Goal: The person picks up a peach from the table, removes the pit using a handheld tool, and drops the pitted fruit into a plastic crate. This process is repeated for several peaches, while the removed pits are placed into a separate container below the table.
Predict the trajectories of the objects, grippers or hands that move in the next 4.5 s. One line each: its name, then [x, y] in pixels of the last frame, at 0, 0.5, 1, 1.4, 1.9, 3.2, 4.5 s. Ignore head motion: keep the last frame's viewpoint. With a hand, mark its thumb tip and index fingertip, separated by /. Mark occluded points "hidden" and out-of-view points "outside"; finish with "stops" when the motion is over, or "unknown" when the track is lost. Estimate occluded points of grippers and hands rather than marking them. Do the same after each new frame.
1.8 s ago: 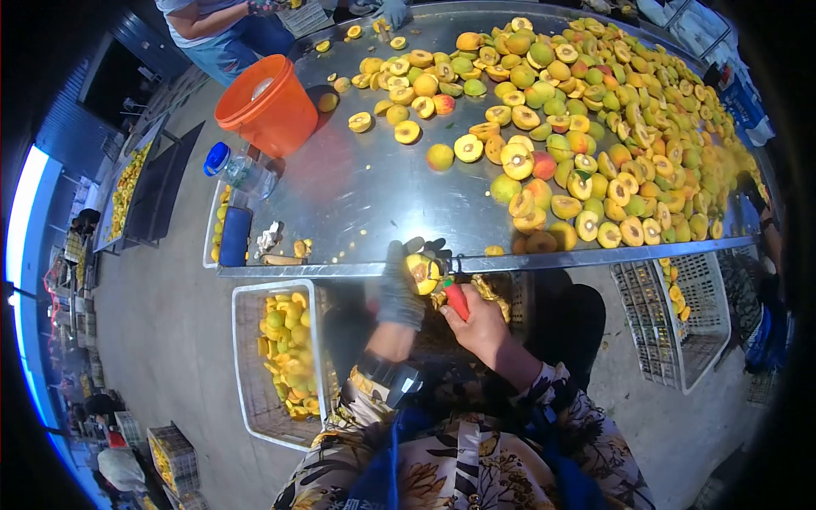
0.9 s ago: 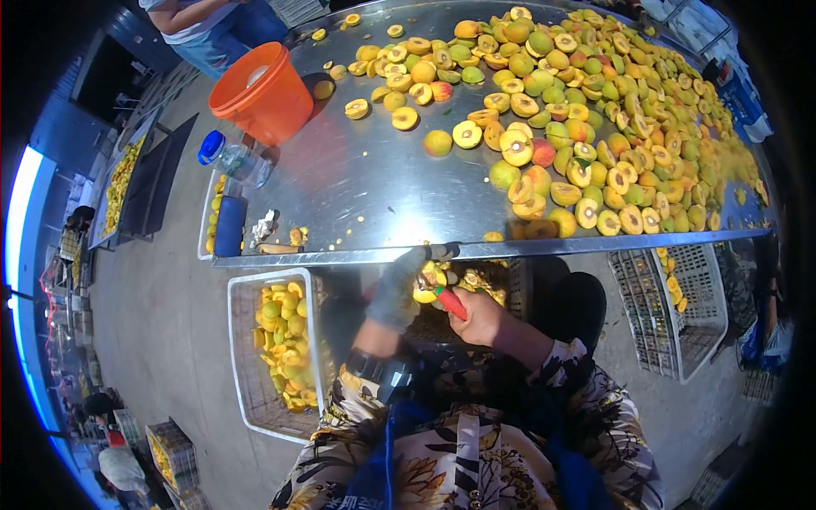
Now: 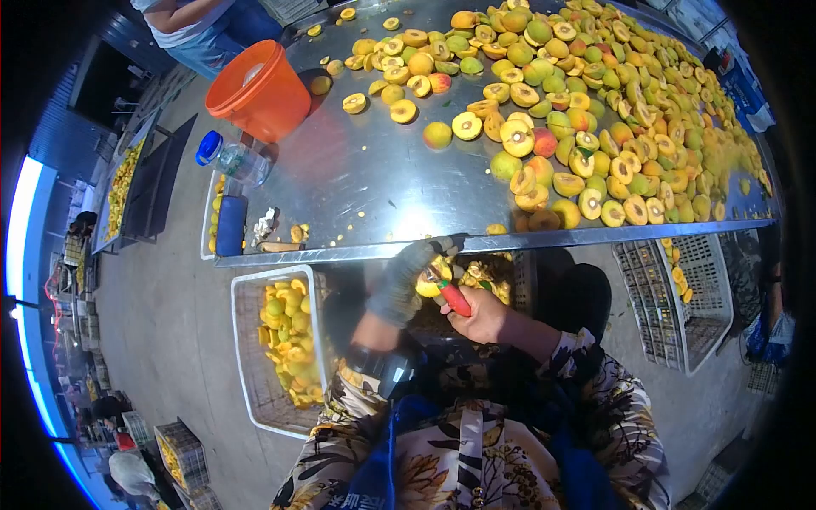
red-handled pitting tool: [454, 297] [447, 307] [450, 306] [451, 289] [458, 283] [447, 305] [443, 311]
yellow peach half: [432, 277] [442, 270] [443, 268] [436, 260] [432, 256] [434, 277] [433, 283]
left hand: [427, 243]/[444, 245] [429, 236]/[442, 246] [434, 240]/[443, 252] [416, 221]/[440, 230] [415, 229]/[430, 224] [431, 239]/[443, 258] [432, 241]/[440, 251]
right hand: [448, 314]/[441, 304] [444, 325]/[442, 315] [443, 336]/[438, 328] [440, 309]/[450, 293] [453, 295]/[463, 274] [445, 327]/[441, 319] [439, 340]/[430, 331]

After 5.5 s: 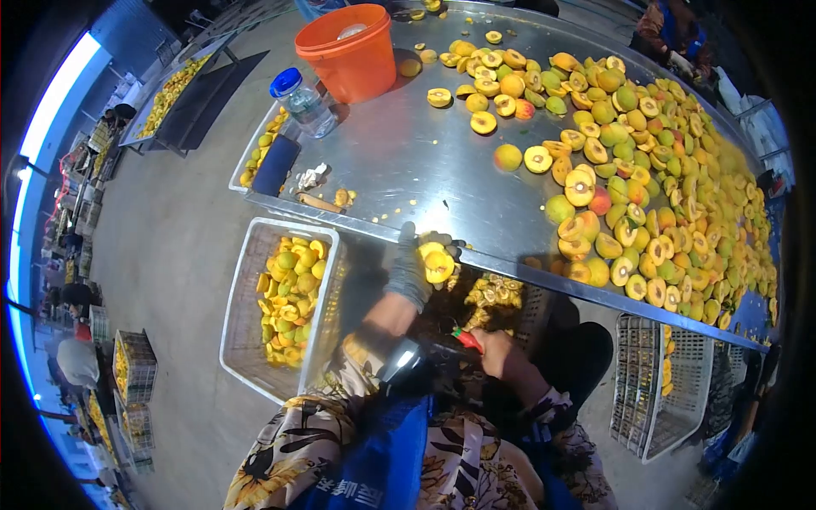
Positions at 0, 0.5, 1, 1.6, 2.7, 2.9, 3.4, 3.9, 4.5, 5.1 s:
red-handled pitting tool: [467, 339] [465, 299] [477, 337] [561, 326] [483, 305] [479, 309] [483, 308] [480, 316] [471, 321] [474, 334]
yellow peach half: [436, 264] [463, 278] [410, 263] hidden hidden hidden hidden hidden hidden hidden
yellow peach half: [571, 227] [571, 227] [571, 227] hidden [473, 267] [483, 271] [494, 269] [485, 280] [479, 288] [434, 259]
left hand: [410, 225]/[438, 236] [440, 233]/[474, 251] [372, 221]/[416, 235] [590, 241]/[577, 220] [460, 228]/[485, 243] [475, 234]/[495, 246] [483, 231]/[506, 251] [487, 242]/[502, 250] [490, 259]/[490, 271] [425, 221]/[443, 231]
right hand: [476, 346]/[470, 333] [456, 307]/[467, 291] [476, 345]/[473, 323] [547, 327]/[561, 315] [468, 312]/[484, 300] [466, 316]/[479, 306] [471, 319]/[479, 308] [466, 329]/[469, 318] [464, 334]/[465, 322] [461, 360]/[449, 355]

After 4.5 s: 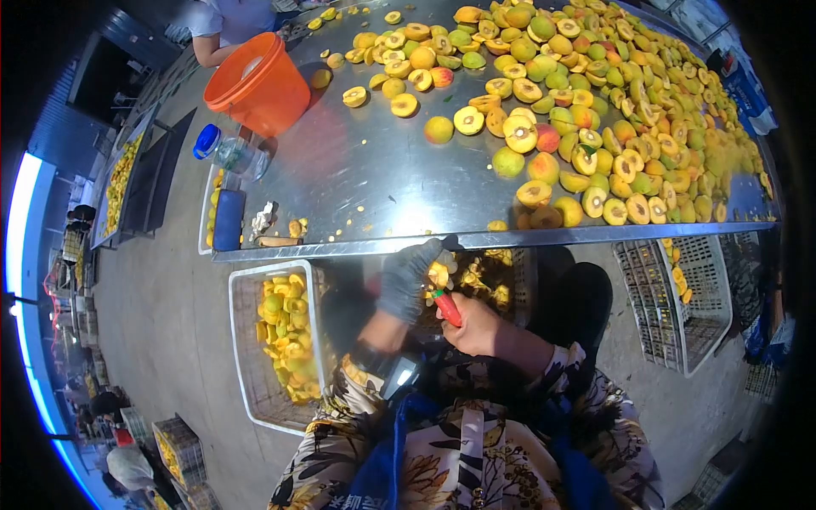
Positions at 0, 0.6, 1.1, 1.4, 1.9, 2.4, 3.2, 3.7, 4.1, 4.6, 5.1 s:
red-handled pitting tool: [447, 307] [450, 321] [515, 286] [586, 272] [532, 241] [575, 241] [452, 287] [456, 287] [449, 296] [463, 282] [456, 295]
yellow peach half: [439, 274] [388, 260] hidden hidden hidden hidden hidden hidden hidden hidden hidden
yellow peach half: [533, 194] [533, 194] [533, 194] [543, 191] [503, 188] [525, 204] [423, 253] [440, 251] [443, 261] [445, 249] [454, 256]
left hand: [437, 244]/[443, 254] [362, 229]/[385, 231] [516, 190]/[487, 175] [553, 200]/[534, 185] [504, 203]/[486, 190] [531, 229]/[529, 181] [389, 227]/[415, 225] [419, 229]/[431, 222] [432, 229]/[444, 232] [419, 214]/[444, 220] [434, 221]/[453, 230]
right hand: [444, 323]/[441, 310] [445, 352]/[432, 349] [500, 296]/[514, 273] [568, 274]/[578, 260] [514, 249]/[520, 237] [555, 246]/[559, 236] [439, 301]/[455, 291] [446, 299]/[458, 286] [444, 309]/[451, 296] [451, 291]/[462, 283] [452, 308]/[458, 297]

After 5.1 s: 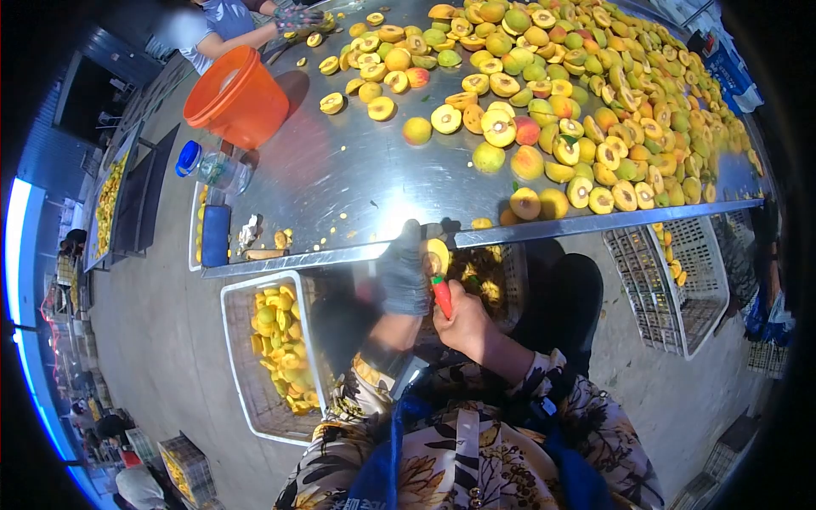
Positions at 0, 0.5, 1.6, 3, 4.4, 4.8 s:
red-handled pitting tool: [442, 296] [440, 299] [431, 318] [462, 272] [436, 329] [471, 289]
yellow peach half: [436, 258] [427, 265] [288, 286] hidden hidden hidden
yellow peach half: [524, 203] [524, 203] [524, 203] [426, 264] [341, 274] hidden
left hand: [413, 224]/[434, 232] [413, 231]/[424, 234] [259, 267]/[278, 261] [399, 231]/[430, 233] [309, 252]/[334, 253] [388, 166]/[370, 144]
right hand: [439, 310]/[445, 298] [438, 312]/[435, 302] [425, 335]/[421, 330] [445, 288]/[461, 261] [444, 363]/[433, 356] [467, 304]/[474, 283]

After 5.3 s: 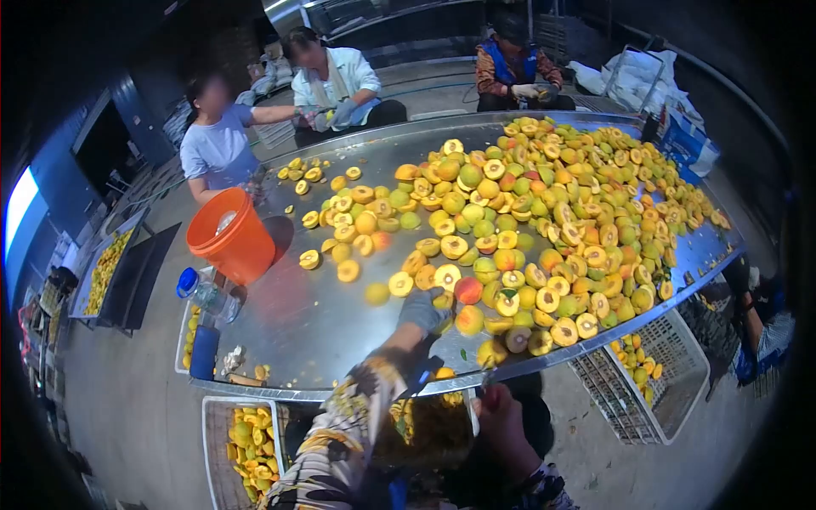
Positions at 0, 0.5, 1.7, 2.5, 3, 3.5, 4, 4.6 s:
red-handled pitting tool: [490, 395] [420, 379] [383, 432] [375, 438] [368, 437] [367, 438] [387, 450] [419, 421]
yellow peach half: [442, 301] [385, 379] [366, 413] [364, 415] [364, 417] [364, 414] [330, 399] hidden
left hand: [455, 314]/[444, 294] [386, 395]/[375, 351] [363, 390]/[374, 389] [359, 395]/[365, 391] [356, 394]/[371, 393] [360, 390]/[370, 389] [308, 373]/[320, 375] [365, 334]/[358, 320]
right hand: [475, 400]/[488, 393] [395, 386]/[403, 370] [380, 445]/[381, 435] [370, 454]/[369, 448] [362, 459]/[359, 455] [360, 462]/[355, 457] [391, 463]/[390, 456] [406, 432]/[417, 423]

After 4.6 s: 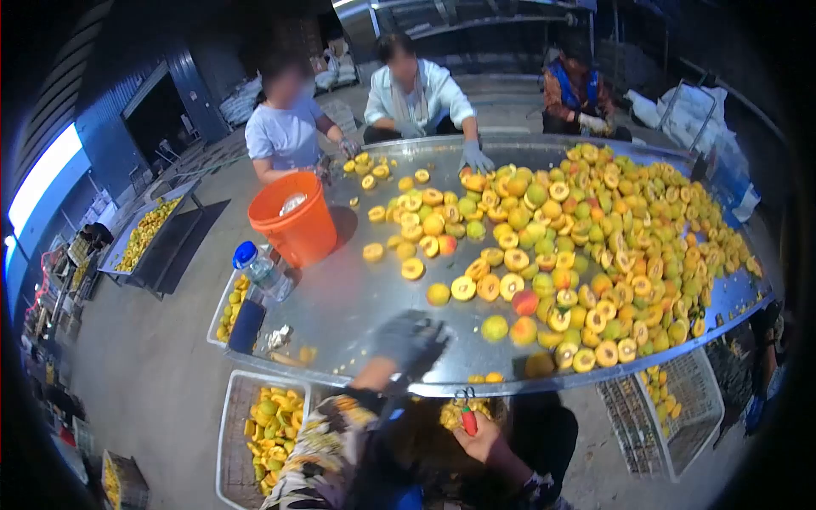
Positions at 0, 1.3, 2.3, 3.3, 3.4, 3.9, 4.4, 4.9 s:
red-handled pitting tool: [468, 419] [445, 397] [422, 436] [422, 438] [425, 432] [456, 396] [416, 428] [419, 432]
yellow-green peach half: [495, 329] [417, 398] [412, 413] [408, 416] [414, 408] [431, 393] [403, 400] [415, 408]
left hand: [431, 329]/[424, 316] [386, 378]/[415, 383] [405, 380]/[420, 387] [404, 374]/[424, 399] [402, 370]/[427, 390] [381, 378]/[414, 374] [374, 379]/[403, 379] [400, 388]/[413, 386]
right hand: [454, 428]/[464, 421] [428, 404]/[439, 399] [415, 444]/[420, 436] [414, 449]/[417, 442] [413, 442]/[418, 434] [429, 397]/[433, 395] [405, 434]/[416, 419] [413, 442]/[422, 432]

